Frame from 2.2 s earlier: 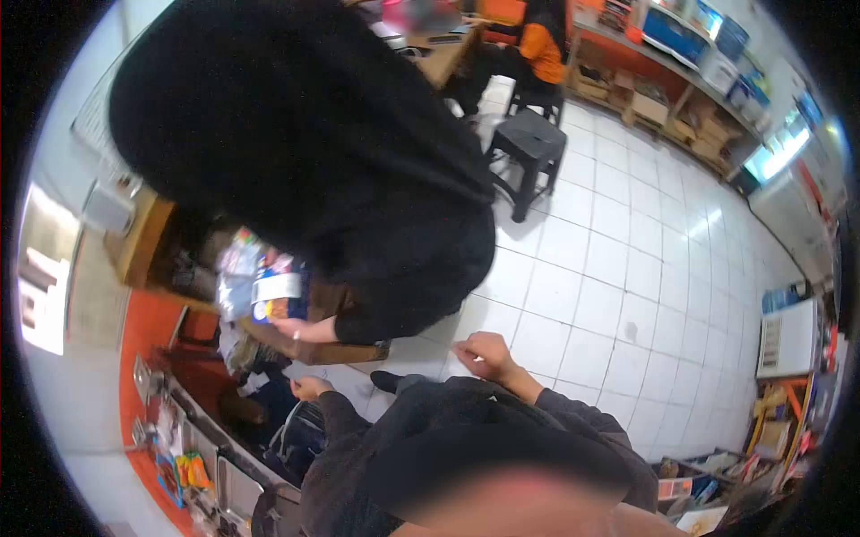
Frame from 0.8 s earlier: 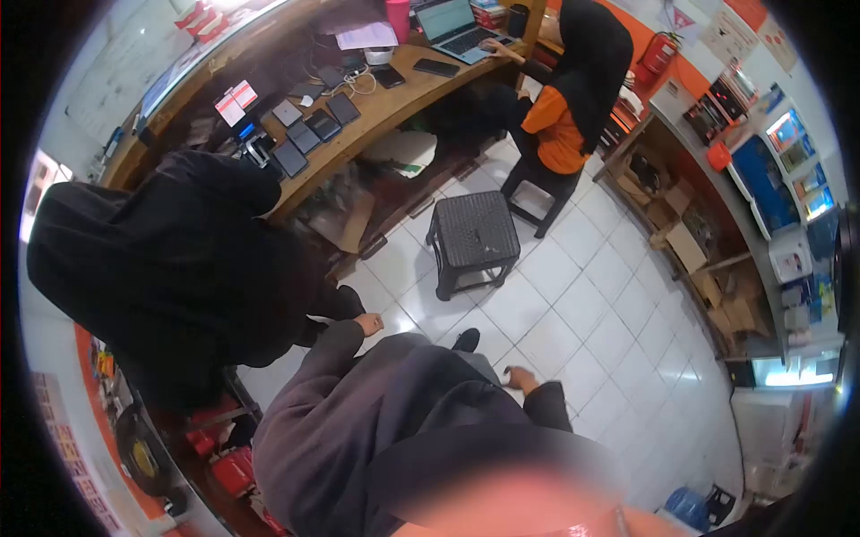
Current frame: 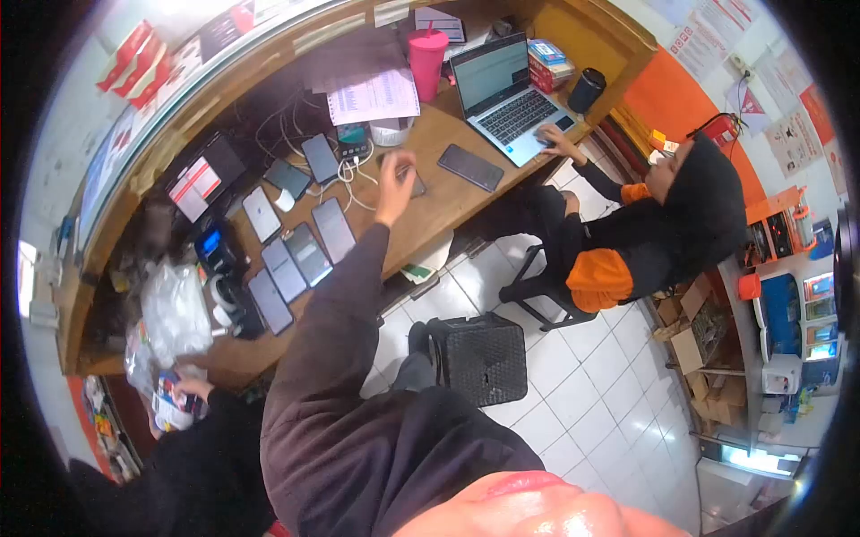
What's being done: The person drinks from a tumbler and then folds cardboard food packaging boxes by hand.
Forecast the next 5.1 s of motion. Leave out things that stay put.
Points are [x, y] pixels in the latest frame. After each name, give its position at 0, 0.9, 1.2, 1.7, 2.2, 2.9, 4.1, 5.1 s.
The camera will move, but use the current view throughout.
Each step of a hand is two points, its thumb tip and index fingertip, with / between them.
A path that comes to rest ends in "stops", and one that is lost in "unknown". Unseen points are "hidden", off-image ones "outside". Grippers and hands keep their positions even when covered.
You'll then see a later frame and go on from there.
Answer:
pink tumbler with straw: [427, 63] [416, 62] [398, 64] [398, 102] [529, 423] outside outside [744, 410]
left hand: [413, 171]/[411, 161] [425, 52]/[400, 40] [411, 62]/[385, 47] [414, 121]/[374, 81] [537, 499]/[528, 473] outside outside [785, 415]/[784, 418]
right hand: [499, 443]/[499, 443] [515, 352]/[515, 352] [512, 340]/[513, 339] [524, 339]/[525, 334] [496, 465]/[514, 389] outside outside [766, 396]/[775, 385]

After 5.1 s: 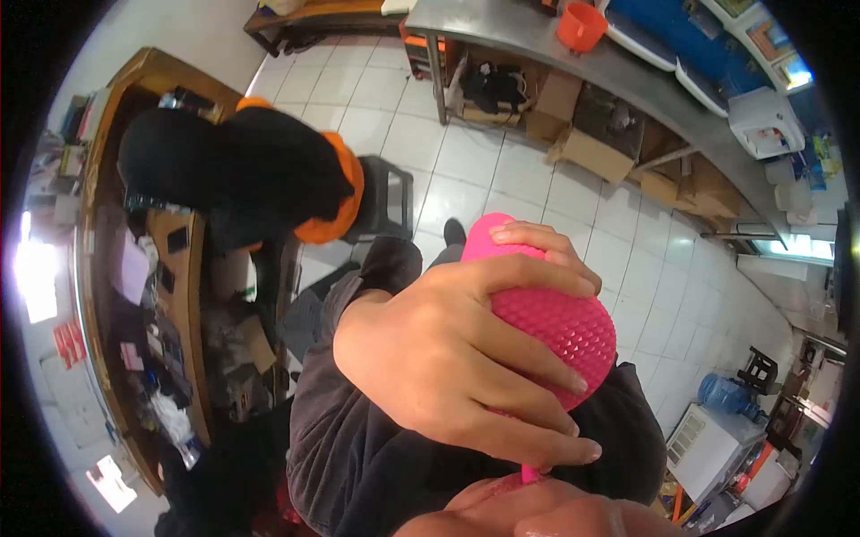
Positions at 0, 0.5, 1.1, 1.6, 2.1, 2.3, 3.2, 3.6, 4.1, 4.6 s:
pink tumbler with straw: [540, 311] [524, 97] outside outside outside outside outside outside hidden hidden
left hand: [541, 443]/[573, 437] outside outside outside outside outside outside outside [390, 11]/[409, 5] outside
right hand: [520, 295]/[532, 252] [483, 6]/outside outside outside outside outside outside [345, 47]/[348, 55] [350, 32]/[353, 46] [342, 13]/[343, 15]

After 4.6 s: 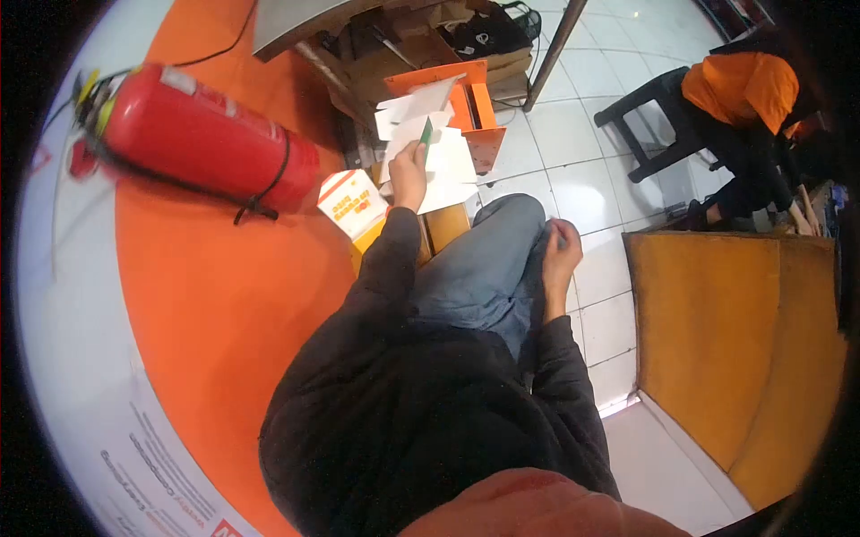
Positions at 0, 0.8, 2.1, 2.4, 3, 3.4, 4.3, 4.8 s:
printed cardboard food box with green and orange flaps: [423, 121] [452, 224] [556, 211] [563, 213] [603, 227] [580, 233] [517, 206] [522, 216]
left hand: [421, 143]/[421, 140] [477, 299]/[478, 248] [540, 225]/[527, 182] [519, 184]/[530, 171] [547, 267]/[560, 240] [543, 228]/[538, 232] [521, 253]/[537, 244] [529, 264]/[525, 257]
right hand: [554, 227]/[552, 224] [504, 327]/[505, 324] [592, 214]/[600, 207] [597, 216]/[608, 209] [553, 239]/[564, 222] [536, 254]/[545, 235] [540, 264]/[547, 256] [536, 265]/[544, 254]

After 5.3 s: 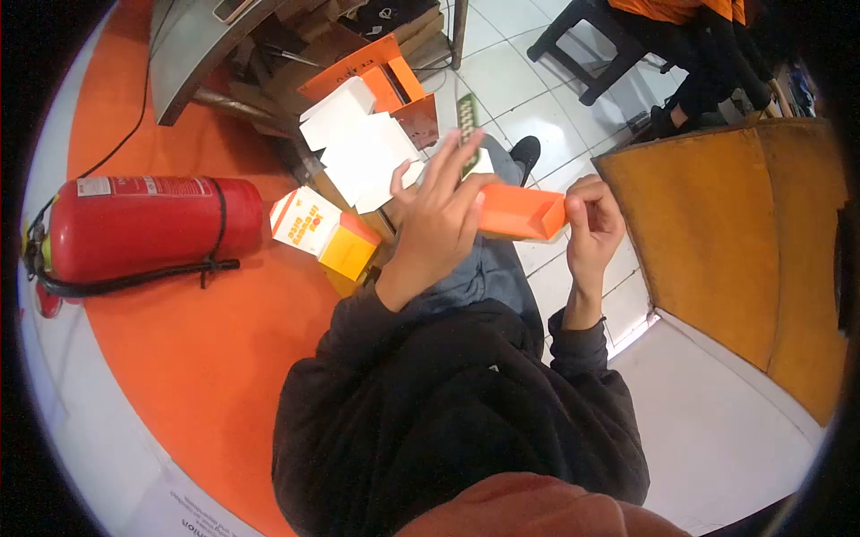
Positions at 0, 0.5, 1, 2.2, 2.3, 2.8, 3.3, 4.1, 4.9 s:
printed cardboard food box with green and orange flaps: [494, 199] [498, 174] [481, 192] [458, 210] [471, 207] [510, 179] [542, 192] [529, 204] [497, 239]
left hand: [477, 195]/[487, 185] [517, 233]/[525, 209] [507, 214]/[502, 178] [494, 188]/[472, 151] [495, 183]/[478, 148] [423, 159]/[441, 176] [476, 206]/[448, 220] [488, 241]/[471, 247] [461, 191]/[459, 163]
right hand: [562, 198]/[567, 203] [544, 205]/[553, 208] [518, 205]/[546, 187] [514, 224]/[514, 183] [532, 218]/[531, 180] [534, 237]/[533, 220] [519, 236]/[524, 217] [494, 266]/[498, 242] [522, 263]/[530, 235]

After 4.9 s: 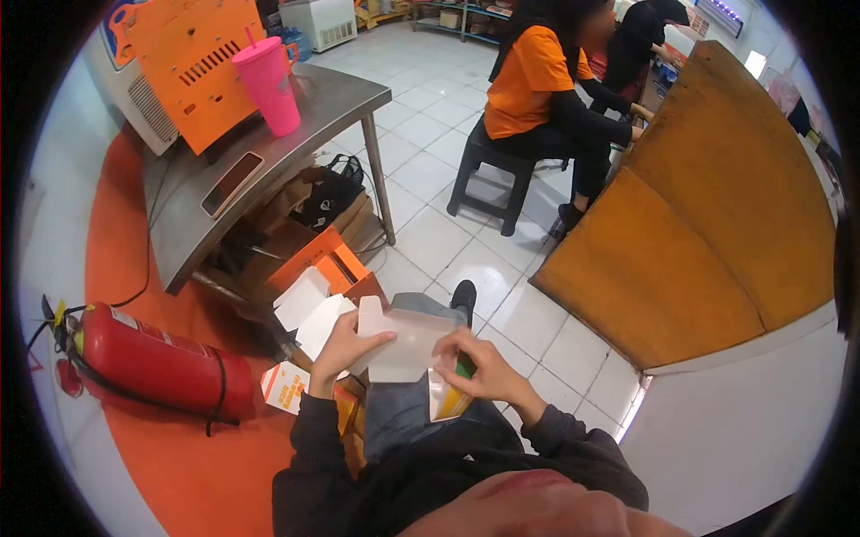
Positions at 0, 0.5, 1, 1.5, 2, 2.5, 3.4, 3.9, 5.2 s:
printed cardboard food box with green and orange flaps: [423, 356] [429, 381] [417, 398] [413, 392] [397, 302] [383, 343] [403, 382] [391, 380] [413, 386]
left hand: [392, 331]/[388, 314] [417, 359]/[423, 333] [408, 379]/[405, 363] [398, 373]/[389, 362] [388, 299]/[381, 289] [364, 323]/[360, 320] [387, 385]/[379, 373] [380, 398]/[380, 394] [385, 380]/[387, 379]
right hand: [442, 364]/[438, 343] [442, 328]/[440, 332] [422, 355]/[425, 352] [401, 361]/[406, 359] [392, 287]/[390, 283] [380, 320]/[368, 309] [413, 375]/[409, 369] [403, 392]/[398, 386] [370, 420]/[375, 398]

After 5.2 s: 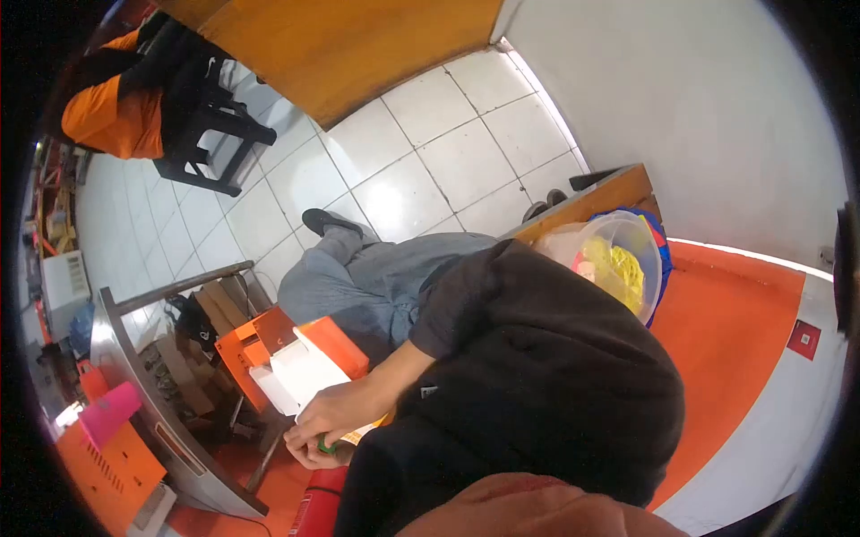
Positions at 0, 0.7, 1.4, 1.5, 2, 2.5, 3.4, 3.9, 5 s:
printed cardboard food box with green and orange flaps: [322, 383] [323, 388] [319, 421] [315, 412] [325, 394] [331, 385] [335, 417] [340, 408] [346, 404]
left hand: [315, 401]/[316, 395] [338, 432]/[339, 430] [338, 432]/[317, 423] [333, 428]/[324, 422] [352, 399]/[349, 398] [359, 394]/[357, 392] [323, 449]/[303, 419] [310, 428]/[308, 426] [338, 424]/[314, 428]
right hand: [330, 454]/[311, 443] [349, 430]/[333, 423] [342, 418]/[331, 417] [336, 409]/[325, 407] [349, 381]/[336, 388] [359, 380]/[347, 379] [262, 385]/[270, 378] [321, 402]/[328, 394] [330, 389]/[349, 382]

